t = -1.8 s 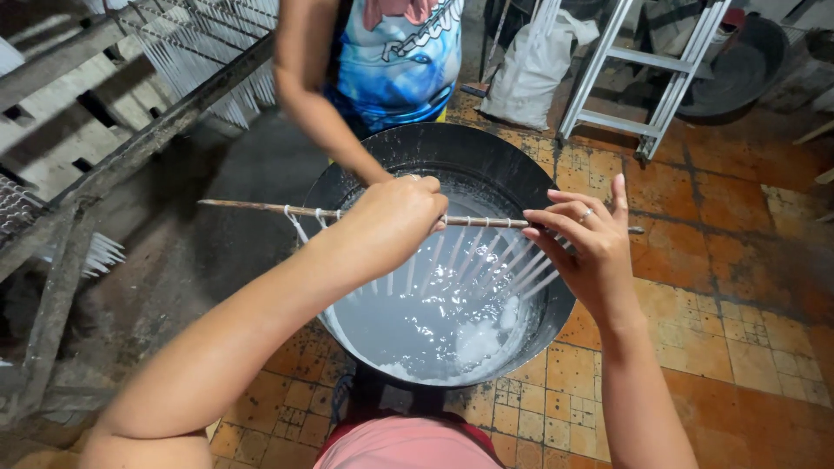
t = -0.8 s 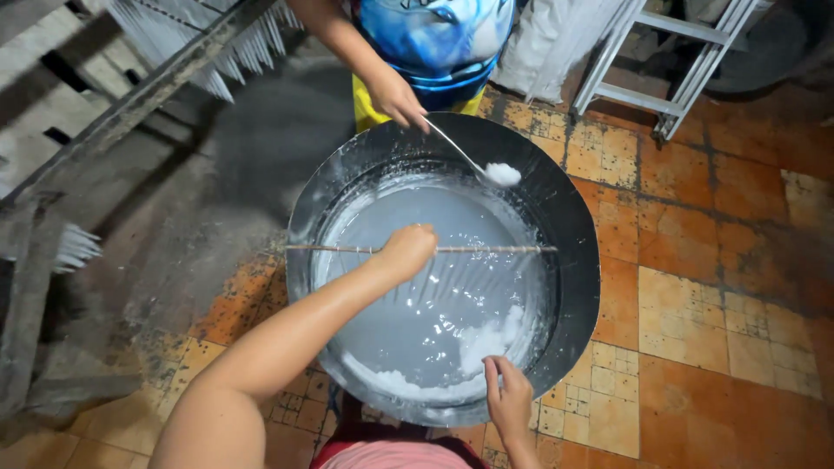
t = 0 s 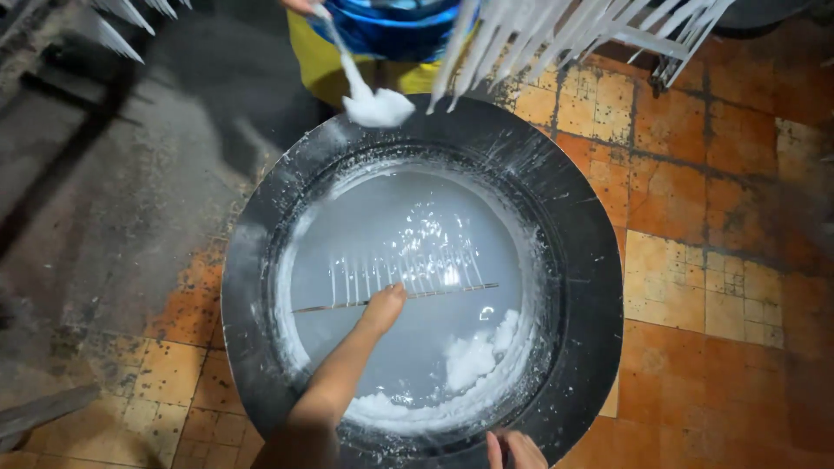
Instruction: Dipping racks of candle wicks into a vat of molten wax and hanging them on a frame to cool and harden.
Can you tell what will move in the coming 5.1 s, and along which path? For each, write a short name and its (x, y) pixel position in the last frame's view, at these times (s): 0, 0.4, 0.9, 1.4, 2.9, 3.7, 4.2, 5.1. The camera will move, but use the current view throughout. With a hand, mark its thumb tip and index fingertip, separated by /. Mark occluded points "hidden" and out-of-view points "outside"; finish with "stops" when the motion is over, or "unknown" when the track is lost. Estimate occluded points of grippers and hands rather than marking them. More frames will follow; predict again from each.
wooden rod with hanging white candles: (397, 289) (404, 295) (414, 308) outside outside (405, 282) (398, 302) (469, 394)
left hand: (391, 302)/(397, 303) (394, 310)/(405, 308) (406, 305)/(410, 308) (493, 452)/(478, 455) (509, 454)/(490, 434) (406, 292)/(407, 290) (390, 314)/(398, 315) (486, 382)/(469, 376)
right hand: (493, 431)/(491, 436) (488, 437)/(489, 444) (493, 432)/(489, 429) outside outside (506, 433)/(505, 414) (502, 431)/(501, 416) (506, 452)/(502, 440)

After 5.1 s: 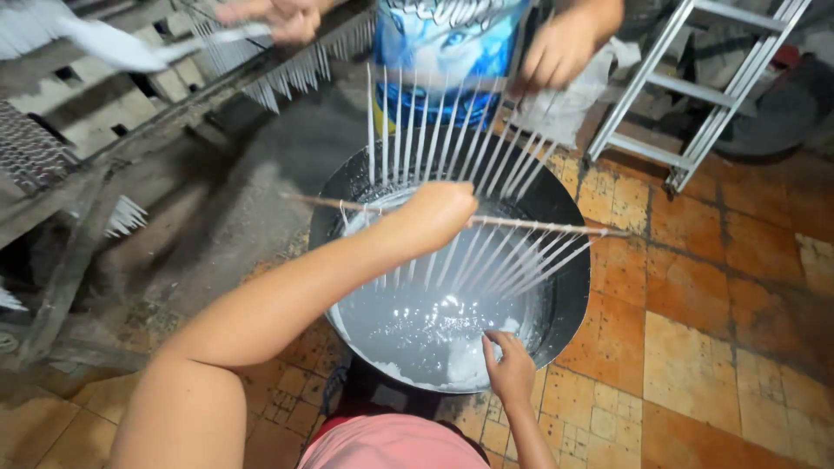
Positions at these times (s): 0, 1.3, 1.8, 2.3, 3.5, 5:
wooden rod with hanging white candles: (459, 234) (447, 230) (432, 229) (421, 278) (428, 283) (473, 159)
left hand: (469, 227)/(460, 220) (465, 217)/(464, 206) (438, 230)/(437, 230) (416, 287)/(421, 287) (425, 286)/(429, 285) (488, 91)/(486, 127)
right hand: (485, 340)/(484, 337) (485, 345)/(484, 339) (486, 335)/(484, 333) (485, 314)/(483, 314) (480, 330)/(480, 331) (503, 211)/(501, 188)

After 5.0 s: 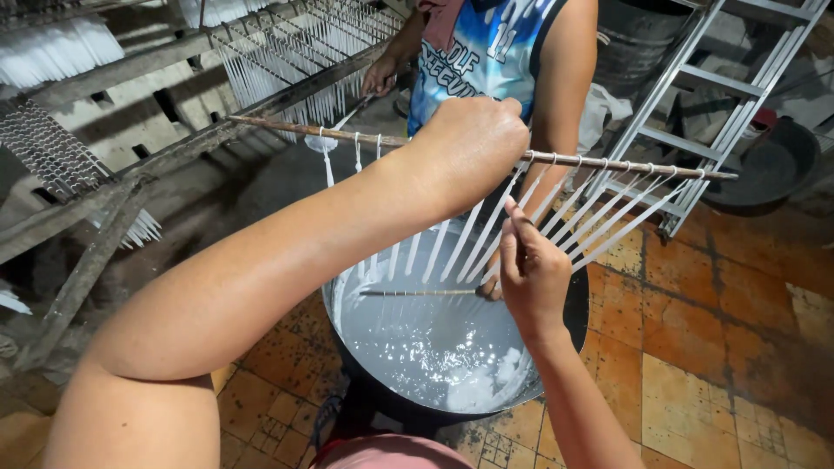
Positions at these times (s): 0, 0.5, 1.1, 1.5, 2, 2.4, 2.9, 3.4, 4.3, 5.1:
wooden rod with hanging white candles: (485, 182) (485, 172) (496, 183) (484, 205) (440, 252) (431, 272) (436, 269) (475, 215) (465, 204) (473, 235)
left hand: (501, 126)/(498, 156) (484, 130)/(500, 145) (503, 148)/(515, 153) (499, 176)/(495, 190) (437, 252)/(441, 252) (425, 272)/(431, 273) (430, 267)/(436, 270) (486, 196)/(483, 205) (462, 190)/(452, 174) (498, 229)/(492, 216)
right hand: (510, 228)/(509, 209) (499, 269)/(497, 250) (523, 236)/(520, 205) (545, 293)/(537, 275) (478, 361)/(477, 357) (479, 355)/(476, 351) (478, 357)/(476, 359) (540, 219)/(543, 193) (538, 199)/(537, 188) (521, 227)/(518, 211)

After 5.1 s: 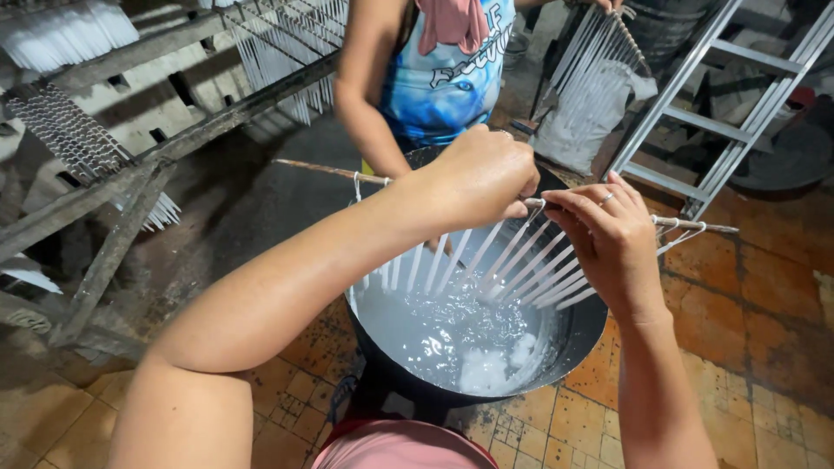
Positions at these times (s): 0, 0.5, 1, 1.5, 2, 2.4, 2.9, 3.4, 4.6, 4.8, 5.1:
wooden rod with hanging white candles: (498, 219) (480, 252) (451, 273) (451, 244) (430, 289) (427, 296) (435, 303) (450, 278) (505, 203) (502, 201) (494, 209)
left hand: (523, 213)/(518, 199) (493, 249)/(488, 233) (466, 276)/(461, 266) (453, 238)/(457, 240) (431, 298)/(436, 299) (426, 305)/(433, 305) (437, 310)/(443, 310) (456, 279)/(455, 277) (525, 180)/(530, 170) (520, 187)/(523, 172) (520, 204)/(512, 182)
right hand: (549, 211)/(546, 194) (597, 232)/(599, 203) (508, 342)/(498, 344) (499, 337)/(500, 345) (495, 330)/(496, 339) (495, 341)/(496, 349) (494, 330)/(497, 341) (490, 340)/(500, 362) (493, 353)/(496, 364) stops

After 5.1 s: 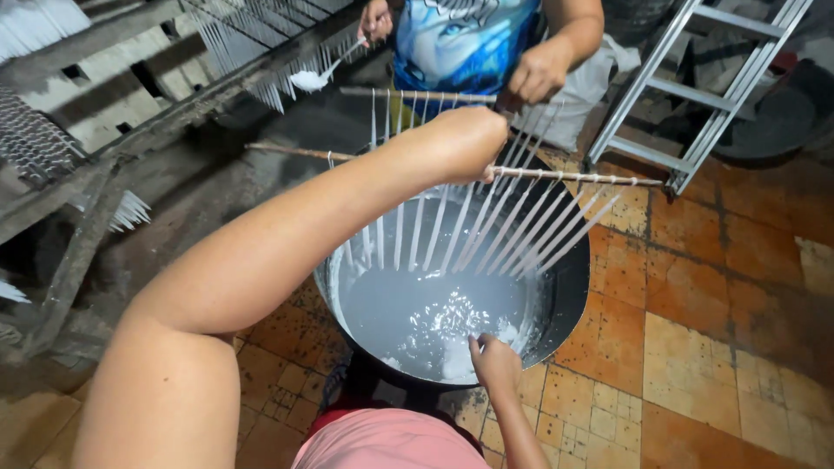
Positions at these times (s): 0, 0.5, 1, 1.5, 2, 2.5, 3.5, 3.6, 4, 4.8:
wooden rod with hanging white candles: (463, 193) (429, 222) (419, 271) (422, 279) (440, 252) (480, 177) (479, 140) (482, 137) (474, 147) (481, 167)
left hand: (488, 186)/(479, 163) (439, 217)/(438, 218) (424, 275)/(424, 276) (424, 282)/(428, 281) (451, 254)/(443, 249) (506, 164)/(499, 146) (526, 116)/(513, 100) (522, 121)/(510, 101) (477, 121)/(478, 109) (503, 155)/(488, 148)
right hand: (472, 338)/(478, 352) (468, 335)/(477, 351) (471, 331)/(479, 350) (468, 334)/(478, 351) (491, 299)/(491, 295) (536, 172)/(529, 152) (569, 112)/(552, 93) (570, 113)/(555, 92) (566, 126)/(549, 109) (544, 155)/(534, 136)

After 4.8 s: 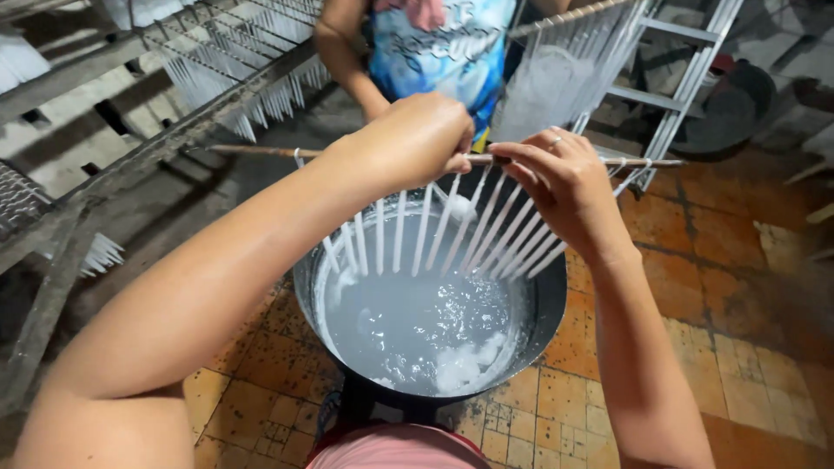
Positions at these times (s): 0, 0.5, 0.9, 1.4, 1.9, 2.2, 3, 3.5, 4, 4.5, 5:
wooden rod with hanging white candles: (450, 182) (419, 228) (411, 253) (405, 305) (409, 296) (423, 281) (450, 191) (441, 198) (440, 197) (437, 189) (429, 203)
left hand: (469, 169)/(456, 164) (436, 226)/(431, 220) (422, 254)/(417, 250) (409, 311)/(406, 311) (408, 298)/(413, 299) (425, 281)/(419, 278) (466, 164)/(450, 153) (463, 176)/(447, 164) (461, 176)/(451, 161) (460, 169)/(444, 149) (442, 192)/(431, 187)
right hand: (505, 167)/(495, 151) (482, 300)/(470, 286) (454, 337)/(455, 325) (458, 324)/(456, 321) (456, 335)/(454, 333) (454, 343)/(453, 344) (466, 305)/(470, 313) (464, 257)/(469, 276) (504, 262)/(483, 288) (474, 314)/(471, 334) (452, 339)/(469, 363)

